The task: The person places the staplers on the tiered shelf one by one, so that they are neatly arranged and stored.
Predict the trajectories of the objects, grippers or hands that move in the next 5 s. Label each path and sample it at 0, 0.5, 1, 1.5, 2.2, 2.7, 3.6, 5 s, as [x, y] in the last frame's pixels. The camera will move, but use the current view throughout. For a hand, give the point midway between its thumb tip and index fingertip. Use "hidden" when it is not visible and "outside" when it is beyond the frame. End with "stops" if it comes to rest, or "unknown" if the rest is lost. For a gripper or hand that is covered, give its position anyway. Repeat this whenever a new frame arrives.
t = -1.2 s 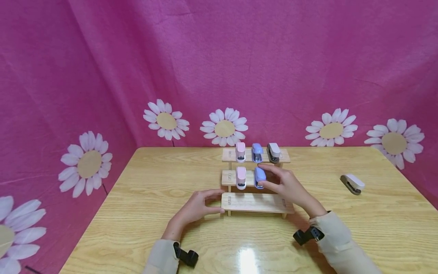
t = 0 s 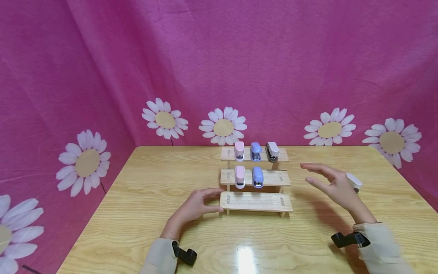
white and gray stapler: [355, 182] [355, 182] [355, 182] [351, 183] [355, 187] [348, 185] [300, 176] [277, 177]
right hand: [303, 172] [340, 169] [349, 172] [346, 174] [350, 180] [344, 179] [298, 174] [275, 173]

